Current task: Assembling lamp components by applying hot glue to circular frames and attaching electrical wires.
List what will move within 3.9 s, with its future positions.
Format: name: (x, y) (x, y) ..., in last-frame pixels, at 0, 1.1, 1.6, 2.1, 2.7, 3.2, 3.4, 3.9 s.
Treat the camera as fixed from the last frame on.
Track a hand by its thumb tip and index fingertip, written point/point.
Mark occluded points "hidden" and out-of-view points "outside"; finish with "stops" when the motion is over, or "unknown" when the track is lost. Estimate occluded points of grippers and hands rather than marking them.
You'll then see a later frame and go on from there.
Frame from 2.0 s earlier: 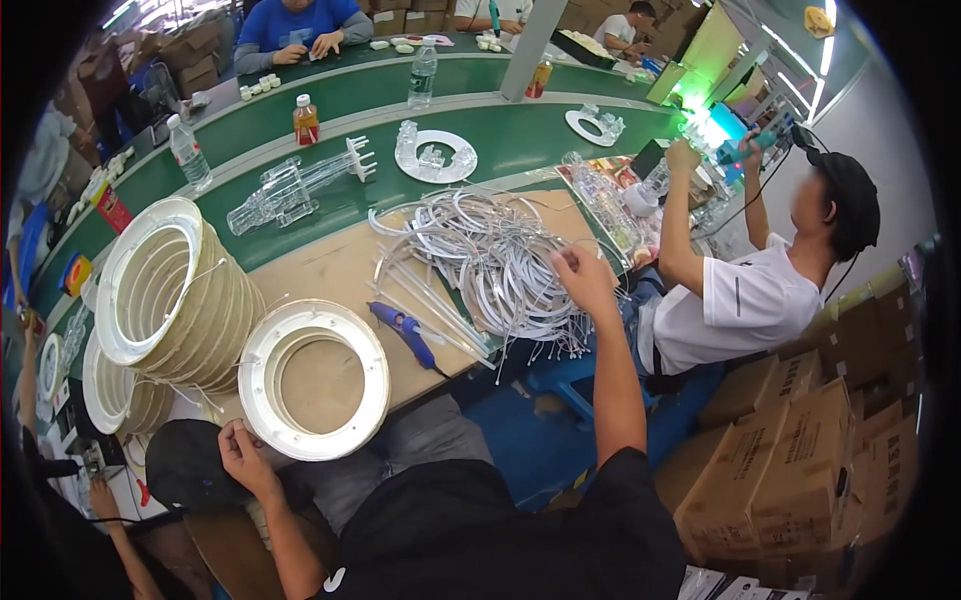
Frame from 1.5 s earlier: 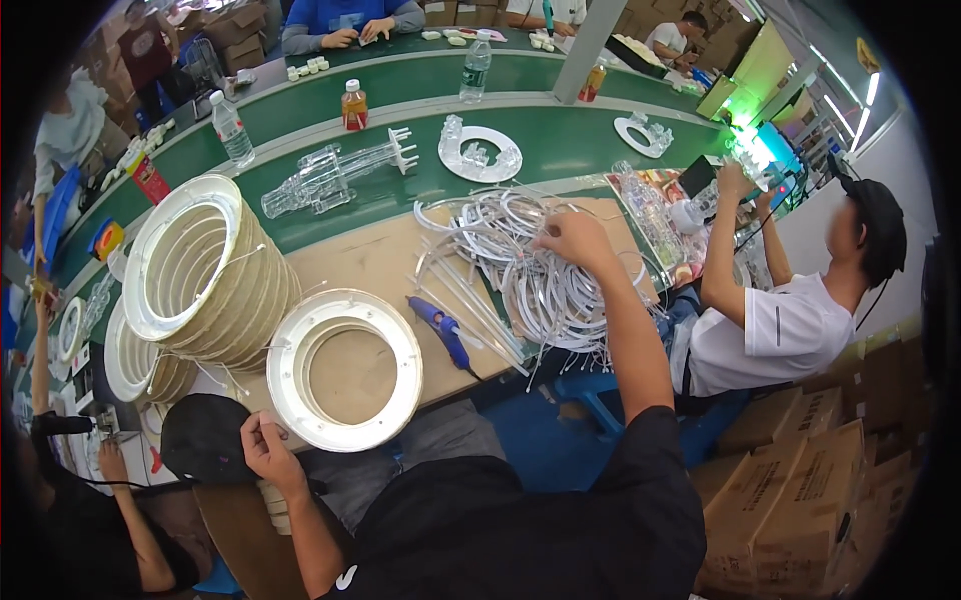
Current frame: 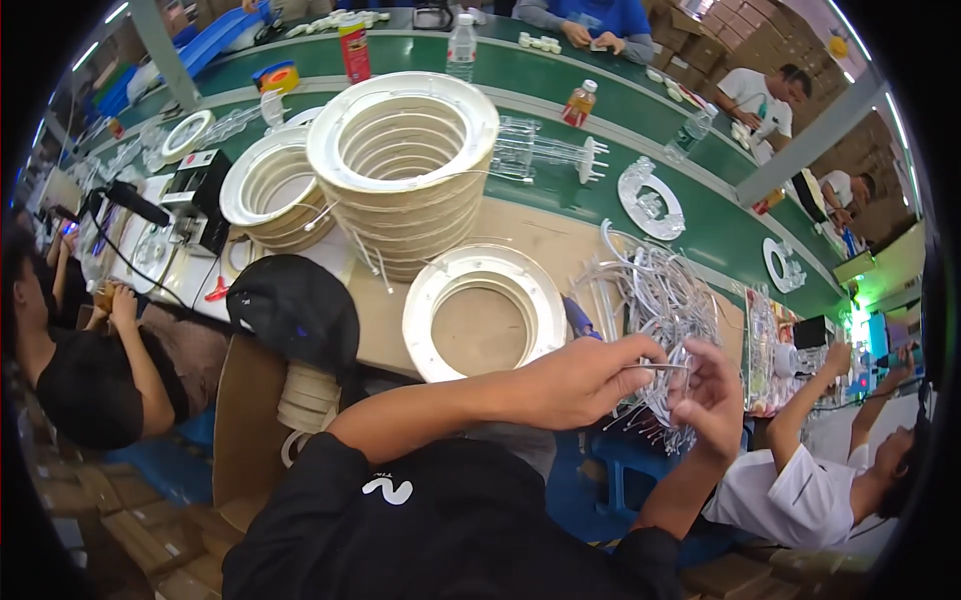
curved white LED strip with wires: (671, 367) (510, 472) (483, 370) (508, 382) (490, 361) (500, 362) (496, 337) (491, 347)
left hand: (642, 378)/(654, 371) (422, 445)/(478, 471) (388, 364)/(391, 352) (449, 385)/(397, 338) (413, 321)/(414, 276) (418, 347)/(408, 294) (421, 314)/(405, 271) (421, 312)/(426, 266)
right hand: (677, 399)/(682, 347) (569, 454)/(574, 433) (572, 395)/(578, 379) (574, 392)/(578, 374) (552, 384)/(557, 370) (553, 374)/(557, 358) (556, 372)/(559, 352) (554, 380)/(562, 366)

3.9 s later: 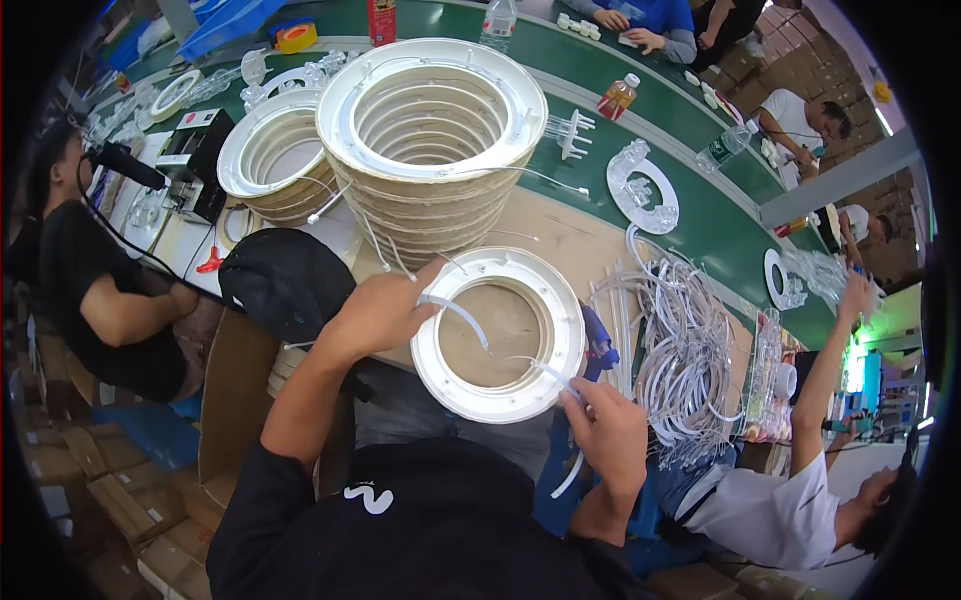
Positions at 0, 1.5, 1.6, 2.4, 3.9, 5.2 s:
blue hot glue gun: (598, 342) (598, 342) (598, 342) (598, 342) (625, 347) (538, 300)
curved white LED strip with wires: (503, 354) (507, 273) (506, 271) stops
left hand: (431, 308)/(441, 258) (441, 324)/(445, 297) (445, 323)/(447, 296) (437, 330)/(444, 298) (397, 311)/(398, 316) (417, 296)/(413, 297)
right hand: (566, 398)/(575, 384) (562, 336)/(566, 324) (558, 335)/(563, 325) (549, 336)/(560, 321) (600, 367)/(608, 350) (528, 325)/(549, 331)

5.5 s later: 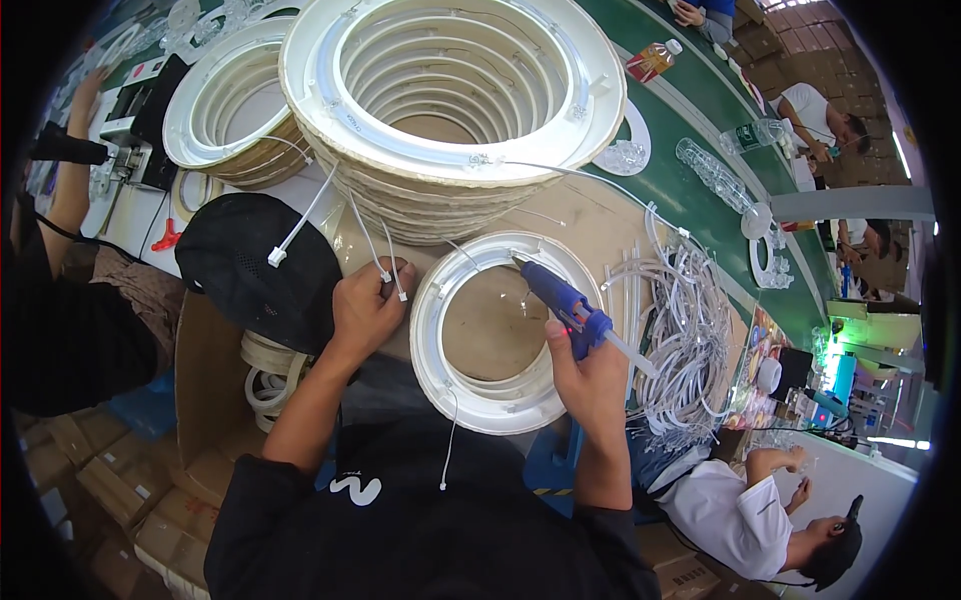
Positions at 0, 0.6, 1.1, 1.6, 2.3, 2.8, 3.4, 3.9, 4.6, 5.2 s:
blue hot glue gun: (566, 304) (519, 335) (516, 333) (521, 335) (550, 386) (520, 409) (527, 406) (526, 403) (568, 454) (570, 451)
right hand: (551, 326)/(565, 312) (500, 364)/(524, 355) (496, 359)/(520, 346) (502, 360)/(528, 357) (526, 416)/(543, 389) (505, 439)/(527, 417) (513, 433)/(538, 417) (511, 431)/(535, 411) (550, 478)/(573, 460) (549, 475)/(576, 460)

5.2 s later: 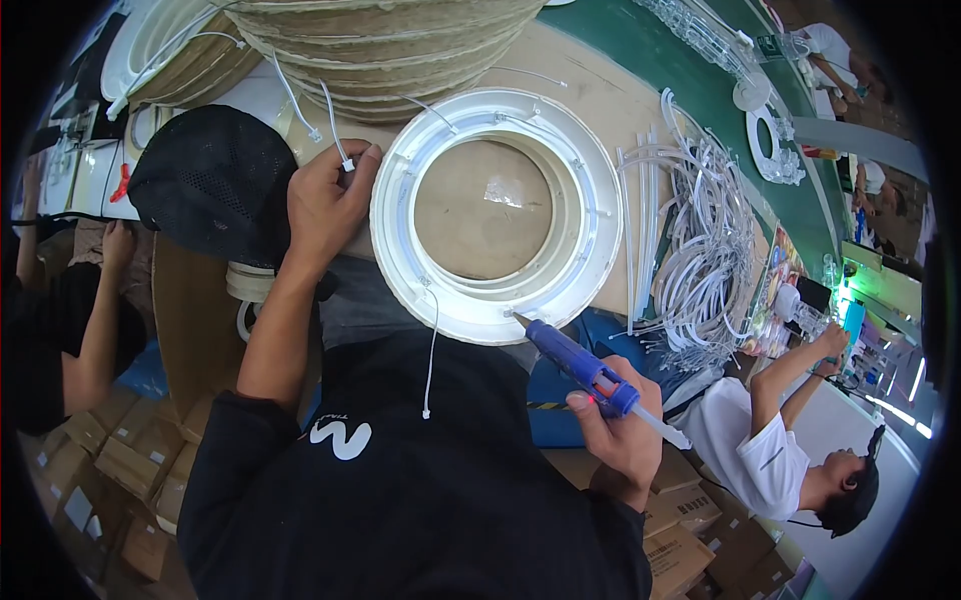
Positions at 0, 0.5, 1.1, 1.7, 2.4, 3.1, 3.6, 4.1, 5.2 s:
blue hot glue gun: (581, 367) (582, 368) (654, 324) (651, 306) (656, 305) (659, 308) (656, 313) (677, 219) (663, 197)
right hand: (557, 397)/(588, 378) (558, 402)/(589, 382) (632, 347)/(641, 341) (623, 329)/(639, 333) (624, 331)/(639, 332) (628, 332)/(644, 333) (625, 341)/(642, 327) (651, 254)/(661, 240) (642, 228)/(654, 221)

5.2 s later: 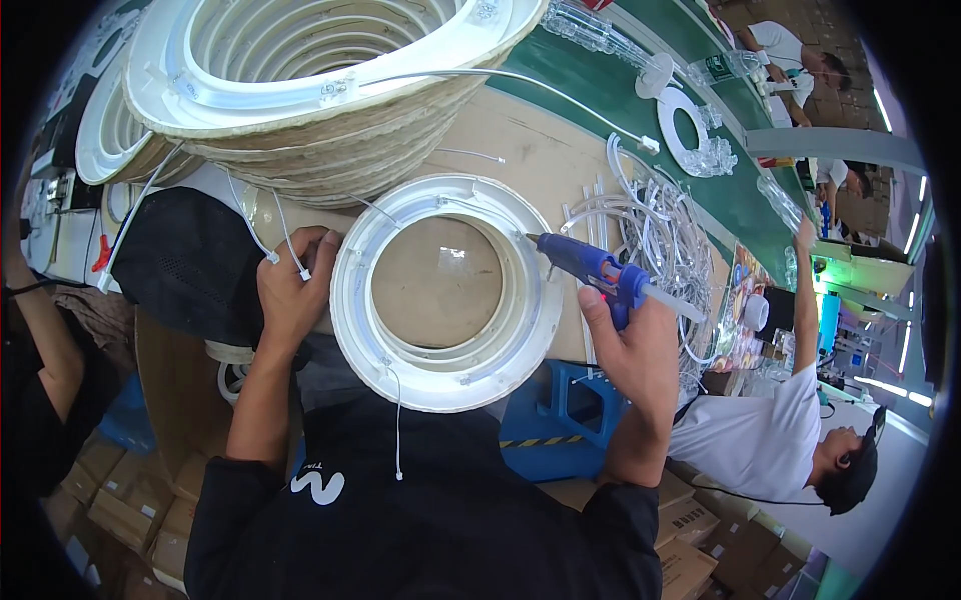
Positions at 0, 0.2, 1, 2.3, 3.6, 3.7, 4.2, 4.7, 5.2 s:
white circular lamp frame: (446, 291) (446, 291) (450, 286) outside stops
curved white LED strip with wires: hidden hidden hidden hidden (729, 236) (739, 287) (809, 295) (575, 510) (424, 343)
left hand: (330, 238)/(327, 236) (329, 238)/(326, 236) (343, 286)/(344, 237) (84, 96)/(117, 65) (373, 430)/(408, 402) (398, 426)/(429, 398) (728, 382)/(766, 341) (581, 521)/(591, 510) (312, 352)/(319, 336)
right hand: (585, 289)/(599, 277) (584, 290)/(598, 277) (563, 283)/(567, 274) (663, 323)/(673, 315) (771, 279)/(764, 273) (782, 280)/(774, 273) (874, 311)/(860, 301) (570, 511)/(594, 416) (540, 351)/(544, 345)

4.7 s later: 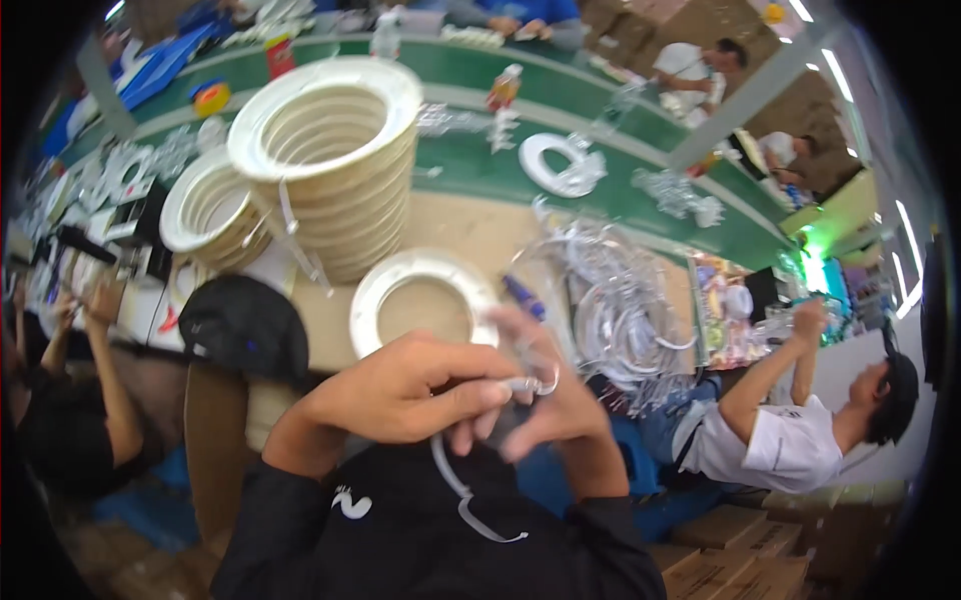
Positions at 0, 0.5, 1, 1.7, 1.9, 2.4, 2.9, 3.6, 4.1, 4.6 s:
blue hot glue gun: (524, 297) (524, 297) (524, 297) (524, 297) (524, 297) (524, 297) (524, 297) (541, 309) (451, 298) (450, 298)
curved white LED strip with wires: (503, 393) (409, 354) (409, 280) (411, 273) stops
left hand: (494, 380)/(517, 392) (332, 373)/(338, 366) (351, 320)/(347, 313) (375, 315)/(369, 313) (376, 314)/(371, 312) (381, 321)/(380, 291) (401, 335)/(395, 297) (340, 322)/(340, 319) (350, 312)/(349, 311) (350, 311)/(347, 311)
right hand: (513, 414)/(507, 336) (496, 349)/(500, 346) (482, 314)/(489, 305) (479, 309)/(478, 295) (478, 310)/(474, 296) (474, 310)/(473, 296) (543, 367)/(549, 373) (513, 326)/(518, 304) (437, 309)/(445, 297) (433, 307)/(446, 303)

